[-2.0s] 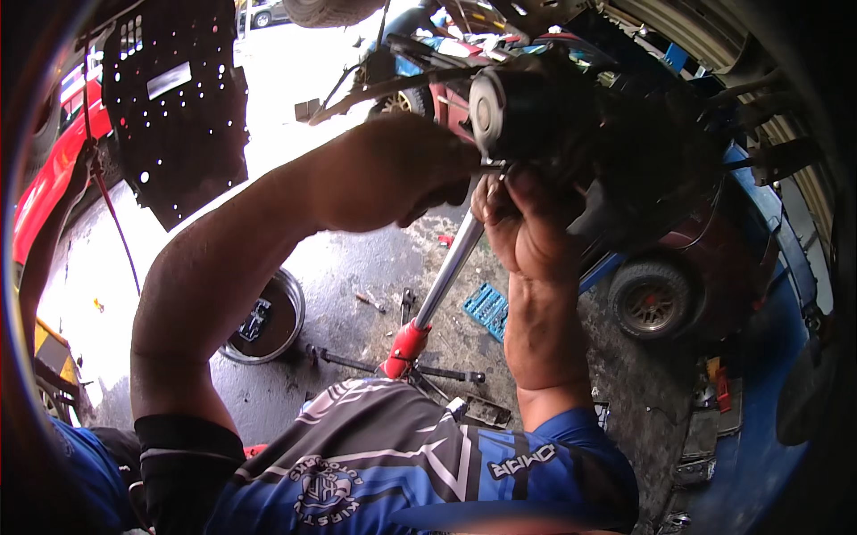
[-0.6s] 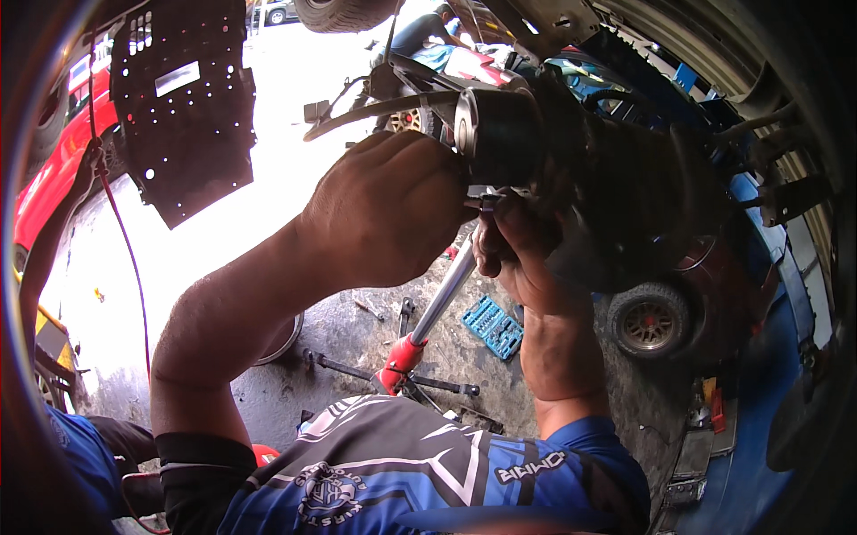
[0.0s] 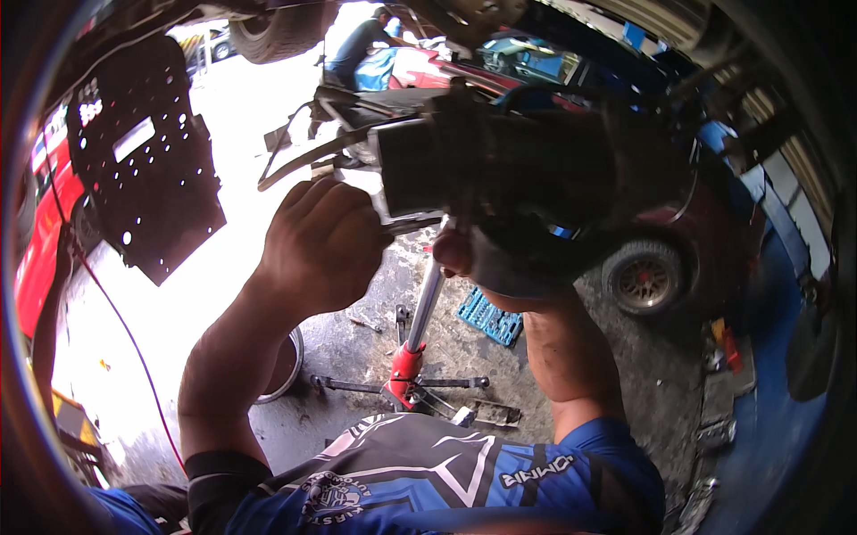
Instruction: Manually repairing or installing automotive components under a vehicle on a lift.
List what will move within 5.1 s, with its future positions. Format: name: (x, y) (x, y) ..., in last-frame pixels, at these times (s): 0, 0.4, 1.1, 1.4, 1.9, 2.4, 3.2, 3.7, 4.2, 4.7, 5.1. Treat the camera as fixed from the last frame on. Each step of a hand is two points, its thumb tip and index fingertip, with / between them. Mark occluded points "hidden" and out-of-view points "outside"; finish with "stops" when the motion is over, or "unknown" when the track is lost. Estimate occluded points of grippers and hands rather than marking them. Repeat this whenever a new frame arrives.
small metal pliers: (404, 225) (360, 286) (457, 302) (496, 307) (513, 347) (531, 346) (532, 350) (485, 362) (469, 383) (475, 398) hidden
dark rag with yellow patch: hidden hidden (559, 259) (523, 309) (531, 370) (542, 383) (545, 373) (515, 365) (605, 153) hidden hidden
left hand: (375, 234)/(372, 231) (359, 284)/(366, 297) (509, 323)/(520, 281) (508, 315)/(521, 302) (522, 365)/(533, 354) (546, 357)/(554, 340) (540, 362)/(551, 349) (500, 362)/(502, 352) (483, 380)/(485, 383) (486, 408)/(486, 408) (482, 435)/(476, 426)
right hand: (471, 239)/(447, 207) (594, 198)/(599, 187) (566, 317)/(568, 294) (500, 328)/(507, 310) (586, 380)/(554, 326) (594, 367)/(544, 351) (542, 390)/(553, 349) (529, 371)/(510, 353) (617, 133)/(623, 123) (529, 350)/(516, 335) (504, 390)/(496, 396)

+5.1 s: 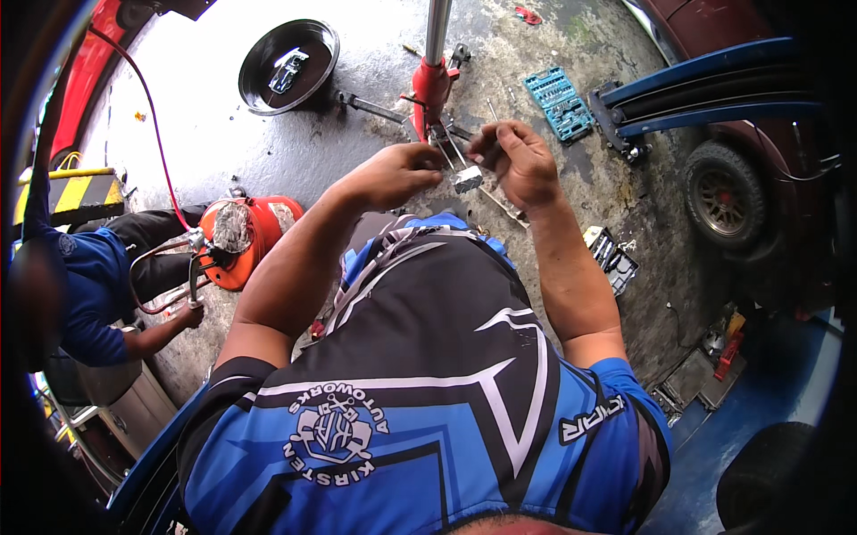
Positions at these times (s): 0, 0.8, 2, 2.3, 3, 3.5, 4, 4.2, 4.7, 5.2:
blue, orange and pink stitched rag: hidden hidden (341, 238) (358, 266) (469, 197) (419, 216) (362, 153) (361, 202) (323, 281) (393, 263)
left hand: (437, 177)/(440, 167) (357, 251)/(352, 244) (304, 241)/(310, 232) (244, 375)/(265, 379) (283, 345)/(325, 355) (278, 372)/(303, 381) (299, 195)/(290, 177) (351, 211)/(340, 190) (312, 271)/(310, 258) (381, 246)/(378, 249)
right hand: (497, 132)/(480, 133) (540, 247)/(543, 245) (365, 225)/(360, 205) (386, 278)/(347, 220) (456, 242)/(409, 177) (464, 218)/(410, 171) (386, 156)/(385, 146) (363, 198)/(361, 199) (386, 231)/(384, 230) (399, 241)/(393, 245)

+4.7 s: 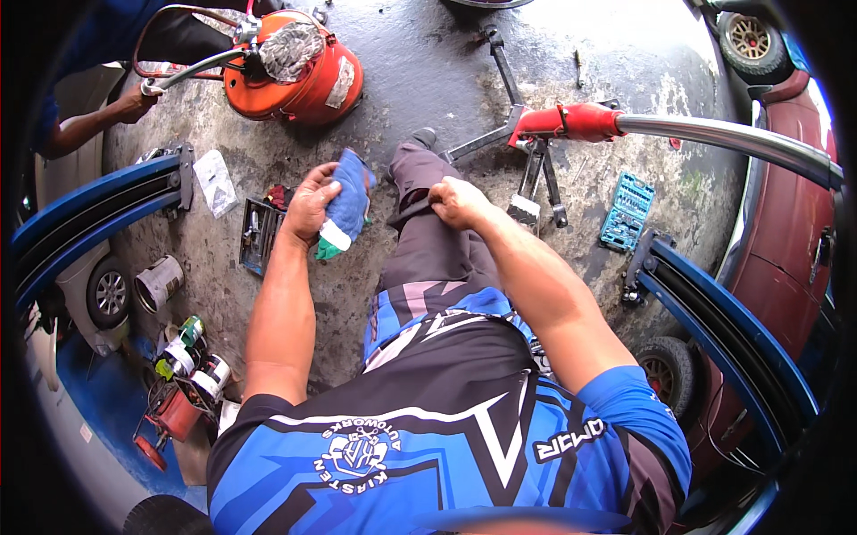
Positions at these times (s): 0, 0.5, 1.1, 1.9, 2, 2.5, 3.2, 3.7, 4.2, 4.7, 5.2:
blue, orange and pink stitched rag: (344, 203) (407, 224) hidden hidden hidden hidden hidden hidden hidden hidden hidden
left hand: (343, 186)/(349, 166) (412, 200)/(405, 198) (421, 206)/(410, 206) unknown
right hand: (439, 204)/(435, 198) (440, 223)/(430, 219) (434, 222)/(429, 215) (564, 201)/(557, 180) (572, 193)/(568, 171) (583, 204)/(586, 188) unknown

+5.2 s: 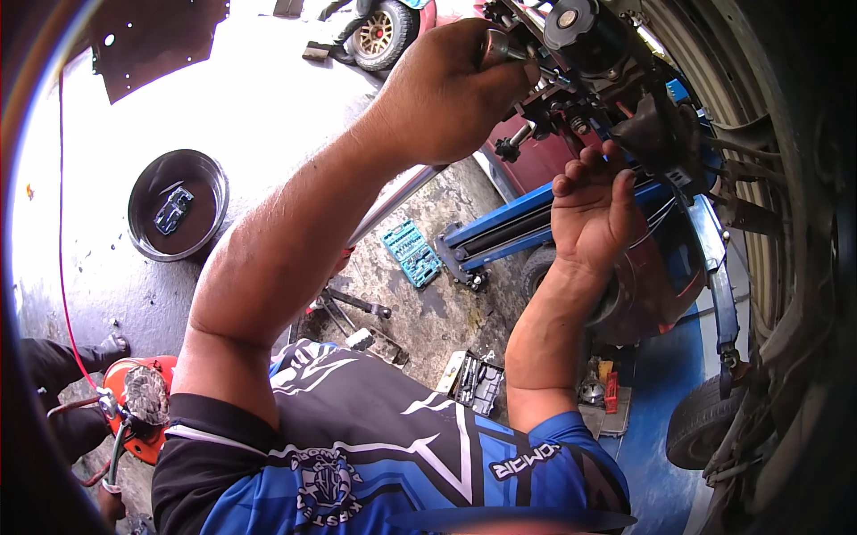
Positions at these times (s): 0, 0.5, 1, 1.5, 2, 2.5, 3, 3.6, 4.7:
ratchet wrench with black grip: (498, 51) (509, 50) (505, 58) (452, 128) (458, 128) (512, 67) (517, 50) (462, 134) (470, 134)
left hand: (524, 71)/(511, 73) (528, 86)/(525, 46) (526, 57)/(521, 31) (550, 91)/(519, 76) (542, 80)/(507, 79) (526, 71)/(510, 52) (524, 58)/(519, 42) (523, 88)/(507, 56) (526, 90)/(519, 66)
right hand: (635, 181)/(612, 144) (686, 200)/(643, 144) (686, 199)/(645, 147) (689, 206)/(640, 143) stops

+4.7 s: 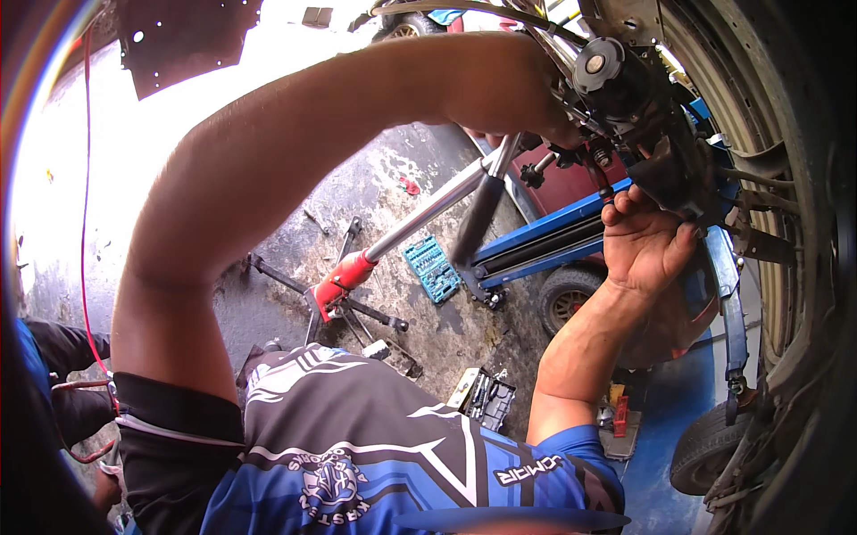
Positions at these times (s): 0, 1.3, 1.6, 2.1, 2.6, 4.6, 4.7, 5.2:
ratchet wrench with black grip: (498, 167) (486, 154) (552, 92) (567, 37) (481, 166) (394, 84) (386, 98) (455, 26)
left hand: (553, 127)/(547, 102) (534, 114)/(535, 101) (542, 119)/(541, 98) (549, 98)/(555, 79) (533, 110)/(539, 80) (461, 32)/outside (465, 38)/outside (460, 36)/outside
right hand: (701, 234)/(654, 178) (701, 234)/(653, 177) (700, 233)/(653, 177) (700, 232)/(653, 178) (629, 215)/(600, 166) (558, 65)/(559, 39) (554, 62)/(551, 35) (539, 63)/(550, 35)

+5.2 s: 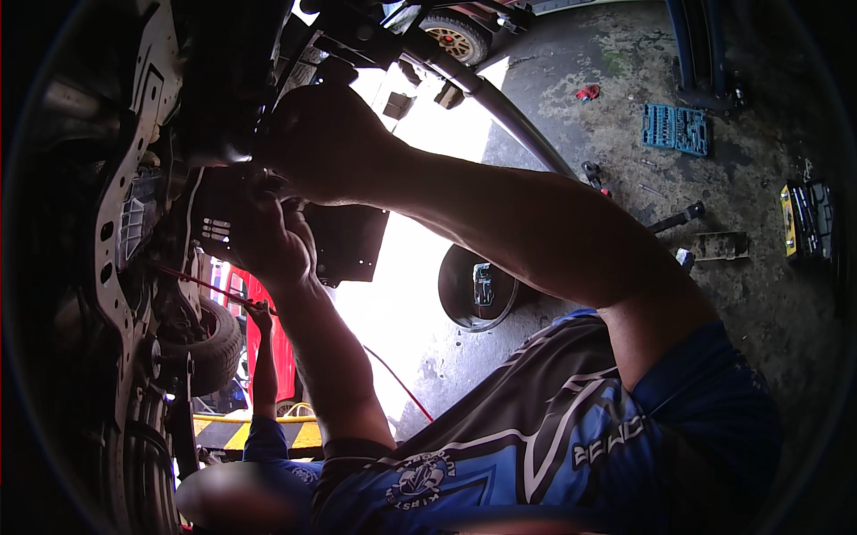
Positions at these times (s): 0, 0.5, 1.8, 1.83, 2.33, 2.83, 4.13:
ratchet wrench with black grip: (274, 185) (275, 175) (342, 196) (339, 210) (340, 215) (343, 200) (278, 218)
left hand: (278, 185)/(255, 177) (274, 178)/(245, 167) (288, 159)/(291, 140) (294, 159)/(271, 147) (274, 167)/(288, 132) (301, 138)/(306, 134) (223, 148)/(233, 146)
right hand: (262, 162)/(242, 153) (273, 160)/(245, 153) (296, 110)/(282, 86) (299, 108)/(284, 88) (303, 121)/(295, 102) outside outside

